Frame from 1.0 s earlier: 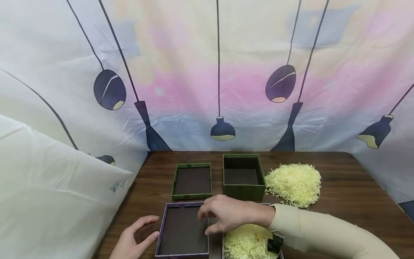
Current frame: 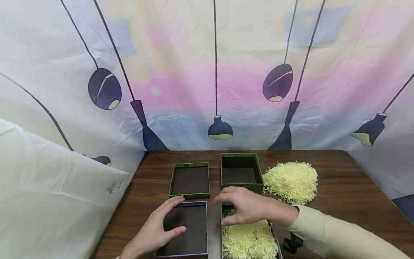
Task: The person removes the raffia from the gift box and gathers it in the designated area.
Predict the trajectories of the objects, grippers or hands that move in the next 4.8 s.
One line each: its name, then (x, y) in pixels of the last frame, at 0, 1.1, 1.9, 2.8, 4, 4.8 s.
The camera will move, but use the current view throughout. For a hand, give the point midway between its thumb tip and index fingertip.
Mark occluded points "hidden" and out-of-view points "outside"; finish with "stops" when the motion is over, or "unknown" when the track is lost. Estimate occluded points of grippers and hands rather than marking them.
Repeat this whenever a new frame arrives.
left hand: (181, 213) (217, 213) (224, 215) (224, 224) stops
right hand: (211, 215) (226, 220) (229, 227) (233, 244) (236, 250) (237, 252)

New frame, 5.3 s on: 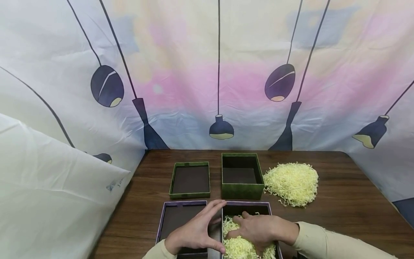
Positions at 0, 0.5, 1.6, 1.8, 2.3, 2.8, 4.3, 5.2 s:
bunch of yellow raffia: (245, 244) (245, 245) (248, 235) (249, 233) (255, 221) (264, 217) (301, 225) (305, 236)
right hand: (239, 250) (239, 248) (242, 233) (242, 230) (250, 216) (260, 211) (303, 215) (307, 231)

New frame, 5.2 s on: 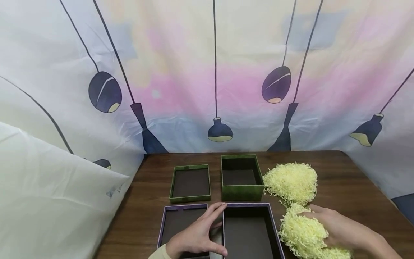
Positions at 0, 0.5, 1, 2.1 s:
right hand: (309, 231) (304, 236) (301, 237) (300, 240)

